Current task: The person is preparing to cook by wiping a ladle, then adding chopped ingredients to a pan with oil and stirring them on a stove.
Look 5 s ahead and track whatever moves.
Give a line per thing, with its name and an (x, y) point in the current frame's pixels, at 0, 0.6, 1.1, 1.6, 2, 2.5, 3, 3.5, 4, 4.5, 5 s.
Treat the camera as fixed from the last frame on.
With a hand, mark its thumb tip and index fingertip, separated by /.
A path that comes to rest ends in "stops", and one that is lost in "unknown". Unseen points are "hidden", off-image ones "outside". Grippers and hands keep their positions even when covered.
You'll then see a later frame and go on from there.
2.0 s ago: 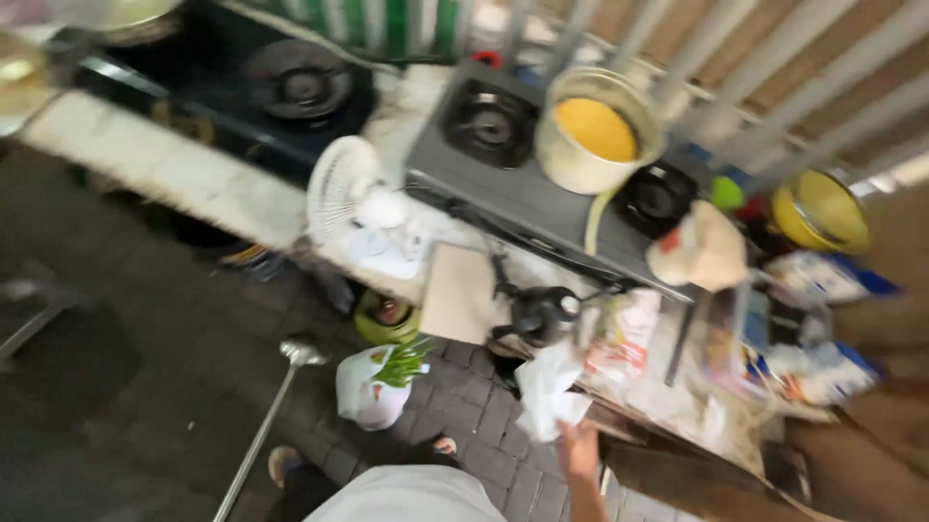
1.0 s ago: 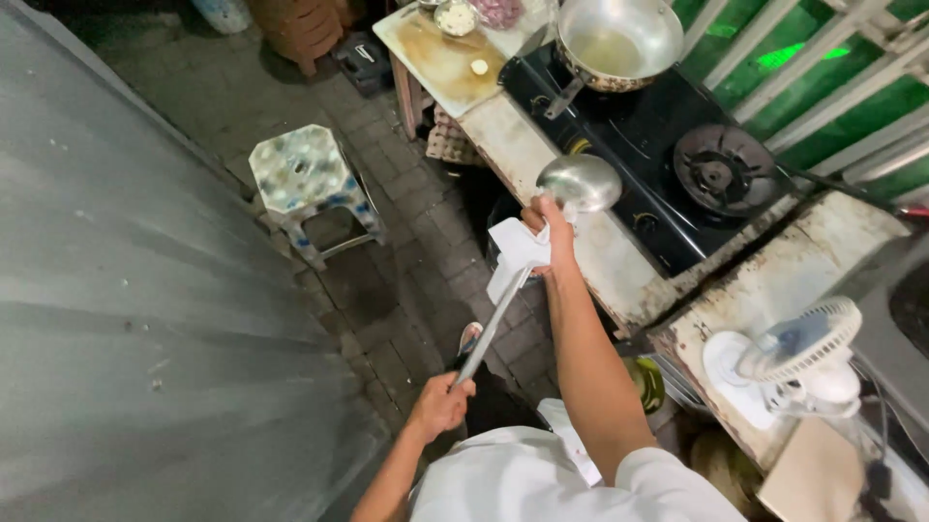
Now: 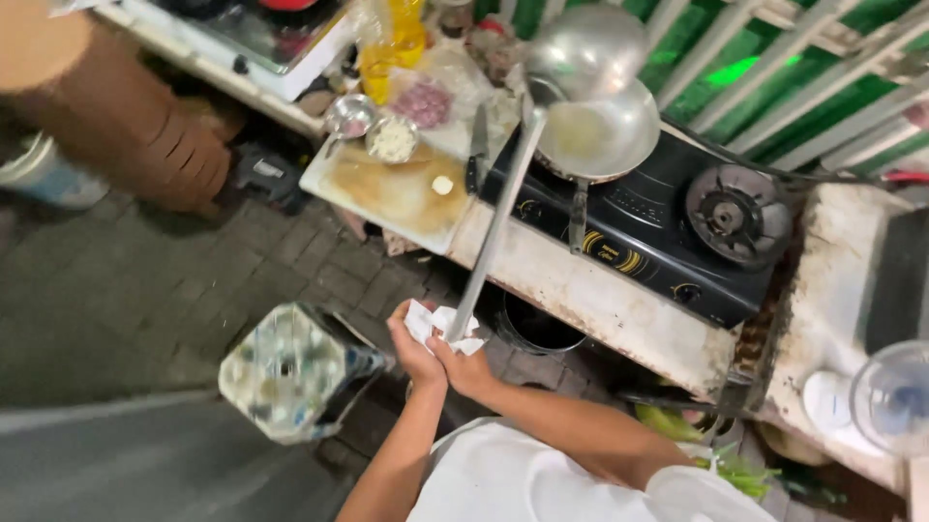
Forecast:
long steel ladle: (511, 188) (333, 188) (416, 265) (419, 289) (436, 248) (453, 300) (445, 301) (458, 262) (447, 267) (449, 265) (453, 290)
white paper towel: (440, 328) (531, 329) (454, 127) (488, 160) (466, 269) (512, 146) (502, 196) (518, 158) (497, 208) (490, 247) (515, 275)
left hand: (402, 321)/(415, 306) (373, 233)/(375, 245) (400, 319)/(384, 308) (401, 337)/(376, 330) (411, 299)/(426, 309) (431, 316)/(450, 351) (422, 323)/(435, 359) (430, 299)/(438, 336) (425, 298)/(417, 324) (418, 299)/(432, 331) (426, 323)/(437, 353)
right hand: (432, 334)/(436, 340) (535, 317)/(532, 307) (420, 190)/(405, 163) (502, 166)/(495, 160) (467, 256)/(467, 231) (469, 204)/(490, 142) (512, 226)/(492, 221) (516, 193)/(516, 160) (512, 225)/(511, 194) (505, 244)/(500, 231) (531, 276)/(521, 273)

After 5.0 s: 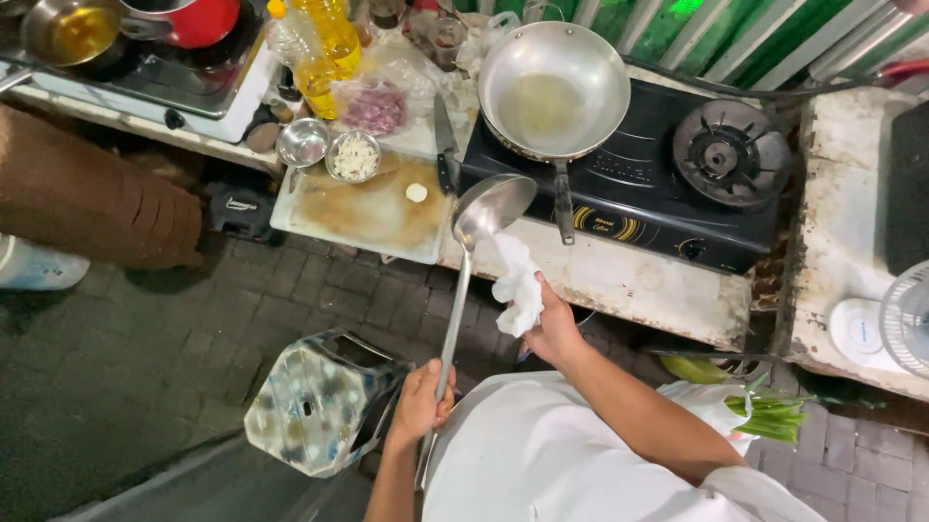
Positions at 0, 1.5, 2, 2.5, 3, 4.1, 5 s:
long steel ladle: (456, 316) (396, 230) (336, 344) (360, 371) (396, 329) (666, 205) (632, 256)
white paper towel: (515, 284) (568, 371) (865, 220) (764, 292) (688, 294) stops
left hand: (436, 358)/(453, 384) (418, 249)/(440, 264) (379, 368)/(387, 385) (397, 391)/(410, 399) (425, 350)/(436, 365) (418, 220)/(412, 208) (424, 209)/(416, 189)
right hand: (532, 282)/(521, 280) (580, 358)/(593, 374) (840, 229)/(859, 226) (764, 314)/(756, 312) (685, 304)/(716, 289) (597, 245)/(594, 265) (576, 307)/(573, 310)

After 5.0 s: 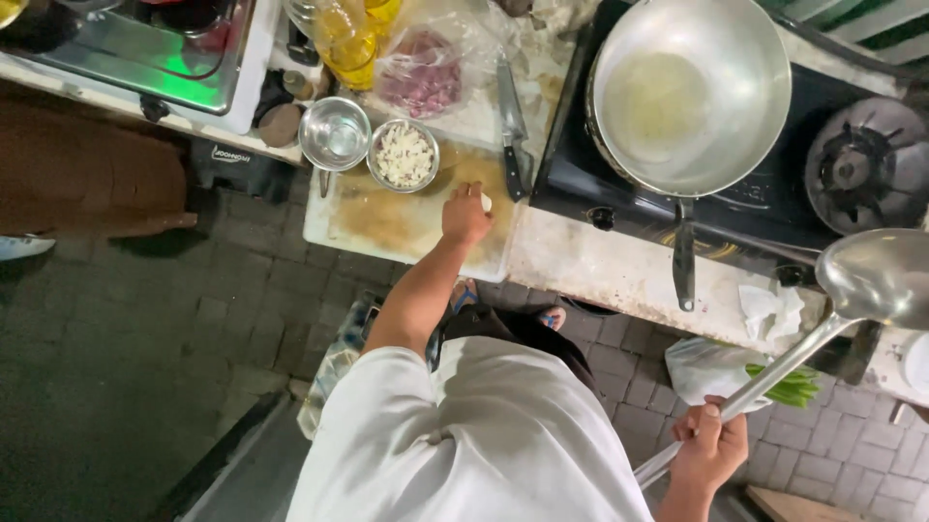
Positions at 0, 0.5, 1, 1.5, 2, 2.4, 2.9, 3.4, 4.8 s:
long steel ladle: (791, 360) (777, 340) (771, 315) (811, 366) (748, 393) (784, 349) (802, 351) (829, 355) (808, 252)
small steel bowl: (404, 155) (404, 155) (404, 155) (404, 155) (424, 156) (595, 74) (661, 41) (705, 16) (739, 31)
small pale onion piece: (485, 203) (361, 211) (346, 199) stops
chopped garlic and shallots: (404, 155) (404, 155) (404, 155) (404, 155) (424, 154) (591, 73) (656, 45) (677, 62) (678, 106)
left hand: (490, 210)/(479, 183) (377, 214)/(356, 208) (351, 208)/(344, 199) (389, 181)/(392, 178) (409, 172)/(406, 164) (566, 78)/(552, 83) (643, 30)/(633, 31) (666, 14)/(683, 4) (703, 44)/(675, 62)
right hand: (714, 403)/(707, 402) (709, 389)/(703, 383) (699, 390)/(700, 368) (731, 408)/(734, 385) (689, 426)/(678, 424) (715, 381)/(711, 373) (735, 383)/(730, 374) (732, 380)/(732, 373) (737, 327)/(759, 303)

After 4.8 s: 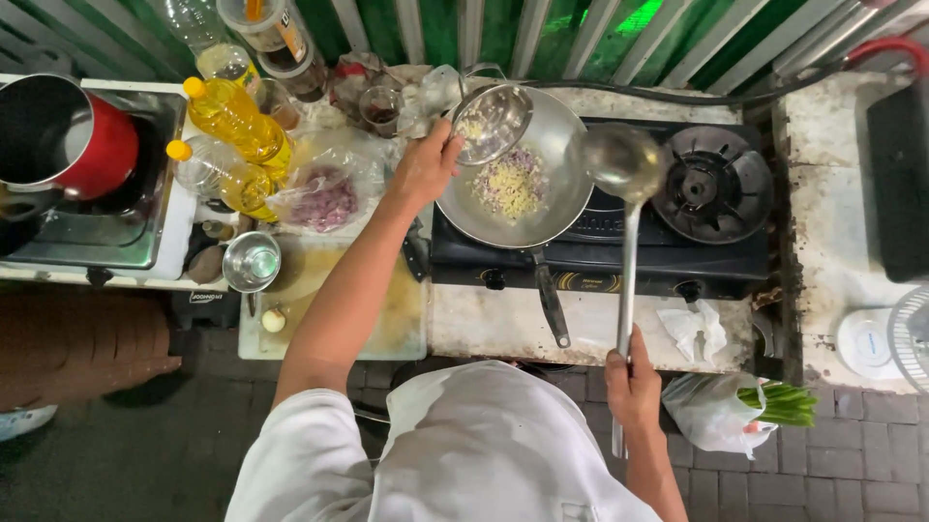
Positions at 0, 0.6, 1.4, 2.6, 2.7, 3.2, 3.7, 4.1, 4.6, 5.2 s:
long steel ladle: (629, 273) (679, 343) (685, 371) (837, 256) (836, 243) (852, 223) (848, 259) stops
small steel bowl: (489, 123) (498, 103) (498, 124) (391, 178) (383, 195) (442, 188) (558, 148) (521, 115) (495, 88) (493, 81)
left hand: (461, 140)/(450, 156) (462, 136)/(455, 152) (465, 153)/(458, 164) (391, 207)/(384, 207) (386, 219)/(380, 216) (442, 224)/(433, 212) (533, 192)/(531, 197) (490, 159)/(491, 166) (465, 137)/(474, 138) (475, 129)/(470, 143)
right hand: (617, 355)/(633, 327) (645, 407)/(667, 387) (647, 416)/(669, 404) (791, 324)/(823, 302) (808, 309)/(835, 285) (827, 295)/(868, 278) (566, 168)/(561, 135) (487, 152)/(480, 142) (471, 137)/(461, 132) (496, 142)/(472, 104)

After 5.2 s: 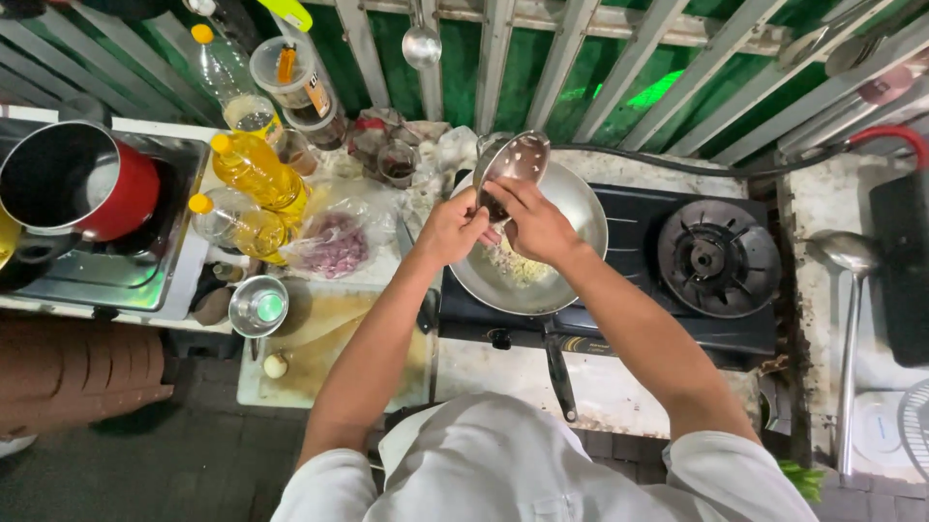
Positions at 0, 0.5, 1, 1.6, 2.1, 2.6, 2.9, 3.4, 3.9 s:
right hand: (510, 215)/(490, 181) (517, 210)/(496, 190) (530, 201)/(519, 159) (521, 250)/(510, 231) (538, 201)/(516, 155) (531, 247)/(516, 226) (550, 212)/(544, 185) (528, 250)/(518, 236) (556, 168)/(535, 148)

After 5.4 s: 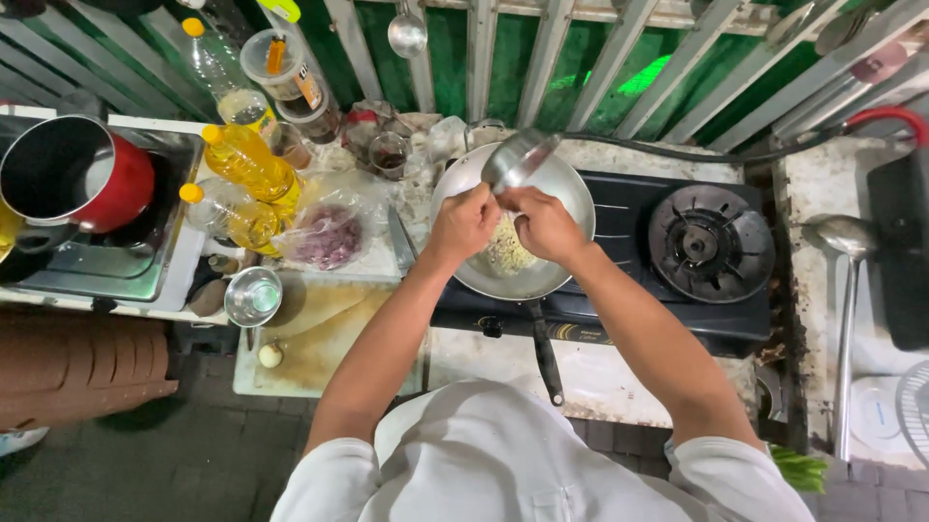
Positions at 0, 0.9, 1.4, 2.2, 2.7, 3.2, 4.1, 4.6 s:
long steel ladle: (848, 328) (848, 328) (849, 317) (710, 281) (540, 246) (531, 250) (551, 225) (552, 218)
small steel bowl: (520, 160) (355, 327) stops
chopped garlic and shallots: (505, 248) (505, 248) (505, 248) (505, 248) (505, 248) (490, 231) (506, 223) (506, 223)
left hand: (489, 193)/(479, 214) (336, 346)/(353, 338) (386, 386)/(382, 397) outside/(391, 494) outside/(364, 473) outside/(348, 461) unknown
right hand: (517, 220)/(499, 201) (746, 319)/(779, 314) (829, 404)/(849, 398) (750, 399)/(759, 372) (630, 320)/(629, 295) (604, 333)/(611, 309) (614, 302)/(617, 273) (616, 296)/(616, 268)

